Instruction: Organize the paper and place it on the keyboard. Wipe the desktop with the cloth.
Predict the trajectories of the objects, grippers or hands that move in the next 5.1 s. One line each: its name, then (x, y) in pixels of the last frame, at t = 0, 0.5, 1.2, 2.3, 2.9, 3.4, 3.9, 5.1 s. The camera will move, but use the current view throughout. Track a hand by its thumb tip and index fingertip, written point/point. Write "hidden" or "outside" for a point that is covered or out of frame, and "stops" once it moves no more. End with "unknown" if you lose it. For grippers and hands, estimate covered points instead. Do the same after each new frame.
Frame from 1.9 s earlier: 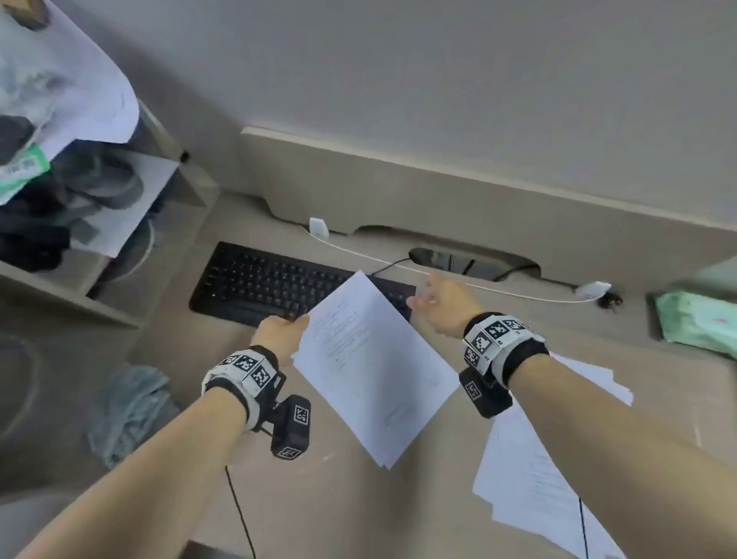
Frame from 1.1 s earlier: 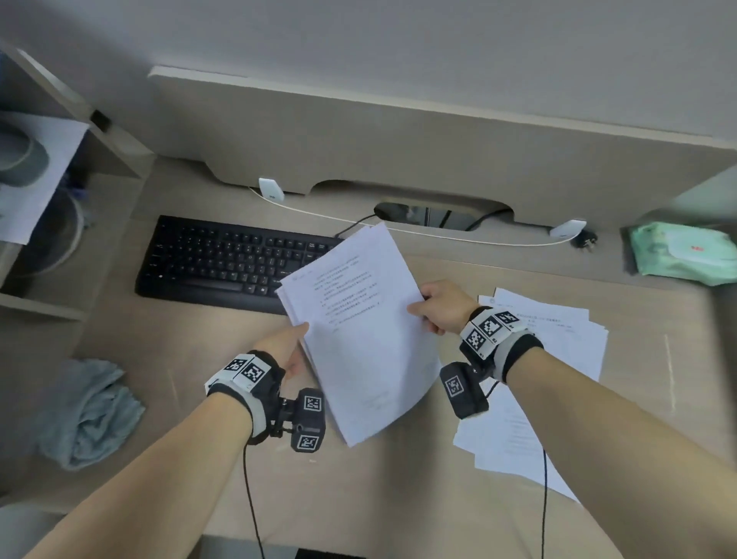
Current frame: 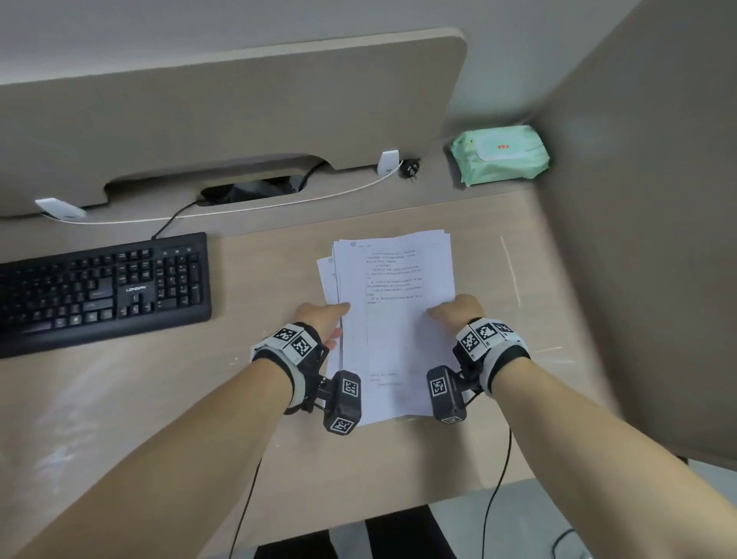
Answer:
stack of printed white paper: (395, 323) (367, 325) (283, 239) (142, 269) (30, 304) (36, 301) stops
light blue cloth: outside outside outside outside outside outside outside (14, 401)
left hand: (350, 305)/(342, 318) (324, 329)/(325, 314) (223, 283)/(221, 253) (105, 313)/(104, 319) (23, 347)/(19, 354) (10, 364)/(31, 361) outside outside
right hand: (431, 315)/(442, 313) (407, 324)/(402, 312) (335, 258)/(334, 223) (207, 242)/(194, 240) (123, 287)/(130, 281) (69, 316)/(68, 315) outside outside

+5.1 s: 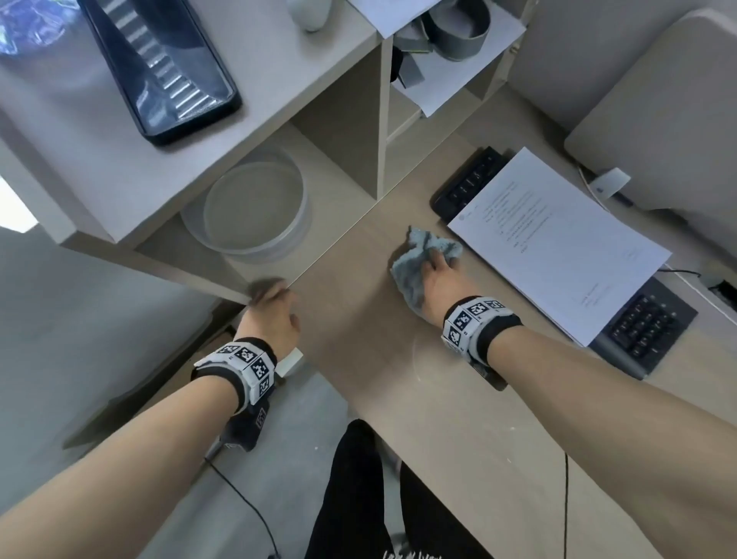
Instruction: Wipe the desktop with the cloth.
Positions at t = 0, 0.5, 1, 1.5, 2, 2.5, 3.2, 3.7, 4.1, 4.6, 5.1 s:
light blue cloth: (421, 263) (405, 258) (393, 286) (411, 329) (415, 337) (468, 324) (395, 311) (360, 324) (483, 403) (446, 359) (455, 369)
left hand: (288, 318)/(293, 304) (270, 338)/(276, 313) (269, 333)/(277, 318) (291, 347)/(286, 316) (294, 345)/(293, 317) (296, 321)/(295, 306) (292, 329)/(300, 295) (290, 340)/(297, 308) (343, 408)/(346, 368) (322, 404)/(345, 366) (321, 407)/(344, 369)
right hand: (423, 300)/(426, 266) (403, 307)/(393, 261) (391, 333)/(386, 297) (419, 376)/(410, 334) (428, 371)/(413, 332) (473, 356)/(464, 319) (396, 324)/(388, 296) (363, 356)/(362, 327) (505, 453)/(497, 412) (458, 397)/(456, 358) (464, 398)/(459, 362)

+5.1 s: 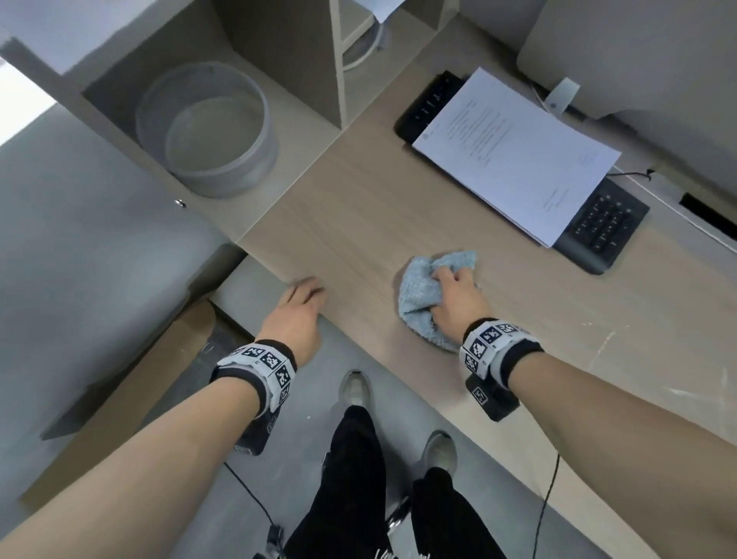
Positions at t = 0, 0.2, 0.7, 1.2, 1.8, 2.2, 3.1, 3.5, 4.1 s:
light blue cloth: (433, 294) (394, 258) (389, 277) (487, 296) (424, 201) (366, 177) (588, 334) (531, 335) (530, 349)
left hand: (303, 326)/(323, 290) (273, 321)/(278, 281) (277, 322)/(281, 278) (343, 290)/(346, 252) (327, 255)/(330, 220) (326, 268)/(332, 222) (455, 304)/(463, 270) (467, 307)/(475, 277) (447, 312)/(474, 277)
right hand: (442, 305)/(434, 274) (401, 270)/(399, 238) (403, 290)/(388, 263) (497, 316)/(494, 284) (426, 228)/(421, 189) (367, 213)/(358, 168) (594, 358)/(588, 314) (522, 370)/(525, 316) (512, 381)/(531, 331)

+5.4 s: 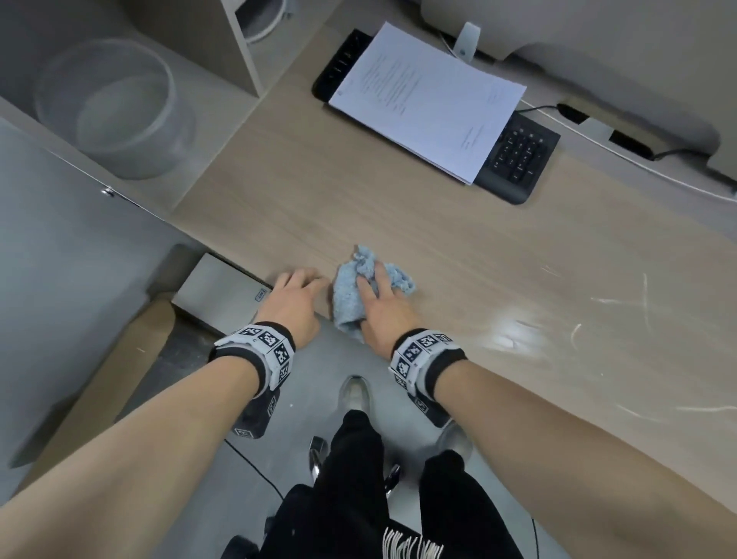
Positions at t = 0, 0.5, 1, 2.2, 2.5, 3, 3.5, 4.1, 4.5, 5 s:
light blue cloth: (366, 288) (499, 352) (557, 334) (635, 267) (543, 318) (575, 276) (585, 368) (517, 393) (716, 368) (650, 345)
left hand: (302, 315)/(325, 277) (387, 310)/(393, 278) (461, 336)/(474, 302) (489, 290)/(495, 263) (484, 291)/(495, 264) (473, 299)/(494, 268) (466, 295)/(491, 271) (493, 297)/(494, 288) (540, 302)/(549, 277) (544, 302)/(550, 284)
right hand: (365, 323)/(363, 274) (489, 385)/(498, 334) (528, 368)/(555, 318) (602, 283)/(634, 256) (554, 353)/(537, 308) (552, 307)/(570, 261) (568, 396)/(587, 355) (511, 433)/(515, 386) (709, 374)/(728, 363) (650, 370)/(647, 343)

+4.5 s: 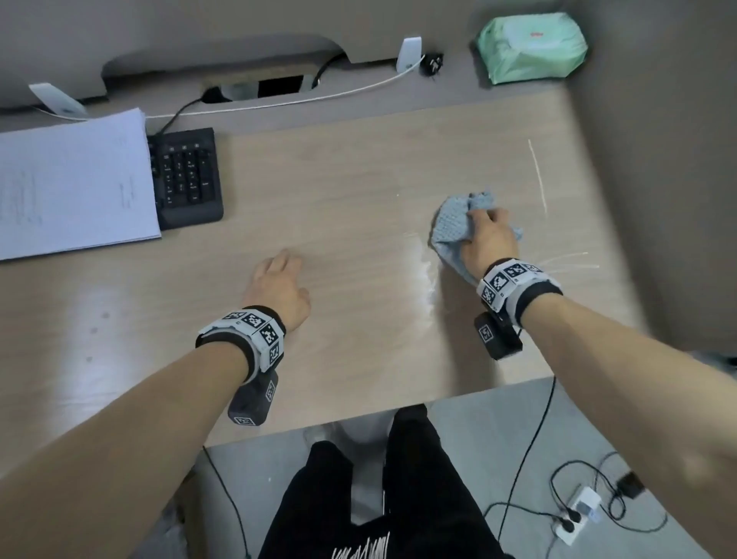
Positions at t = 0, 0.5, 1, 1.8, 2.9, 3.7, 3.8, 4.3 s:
light blue cloth: (465, 232) (405, 255) (372, 255) (350, 403) (519, 252) (473, 203) (457, 226) (555, 177)
left hand: (298, 290)/(297, 258) (299, 288)/(302, 264) (293, 297)/(301, 261) (283, 364)/(304, 325) (371, 282)/(369, 253) (373, 244)/(373, 231) (375, 239)/(374, 222) (387, 203)/(388, 176)
right hand: (461, 242)/(473, 219) (418, 276)/(403, 254) (380, 276)/(367, 249) (373, 415)/(353, 393) (501, 280)/(521, 241) (457, 239)/(467, 193) (451, 269)/(447, 219) (532, 204)/(544, 172)

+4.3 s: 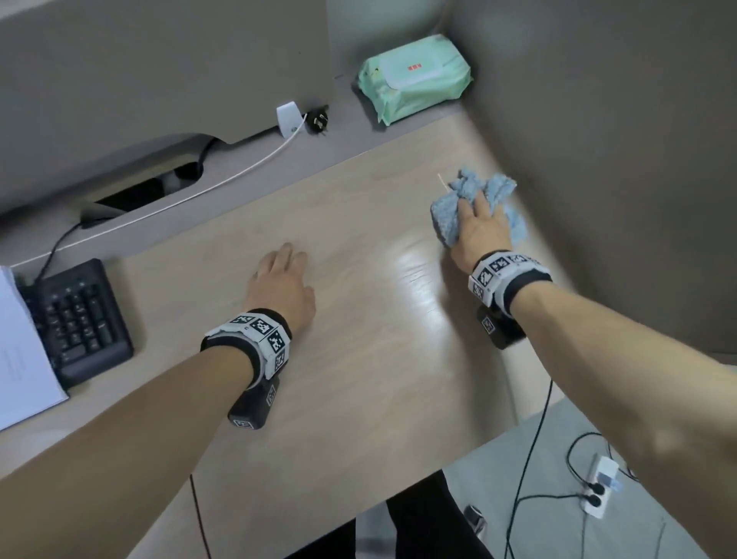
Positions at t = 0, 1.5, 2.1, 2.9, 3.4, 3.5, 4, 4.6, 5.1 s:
light blue cloth: (474, 207) (529, 283) (568, 332) (477, 370) (547, 368) (580, 356) (562, 291) (583, 303) (576, 323)
left hand: (307, 287)/(302, 255) (384, 296)/(388, 262) (397, 299)/(398, 270) (411, 318)/(424, 284) (414, 319)/(426, 284) (413, 313)/(425, 282) (412, 310)/(427, 282) (417, 305)/(426, 282) (410, 311)/(427, 282)
right hand: (459, 241)/(464, 203) (482, 304)/(508, 273) (546, 369)/(560, 329) (467, 411)/(473, 369) (533, 400)/(543, 365) (564, 381)/(573, 352) (549, 317)/(558, 284) (566, 342)/(576, 309) (557, 353)/(564, 332)

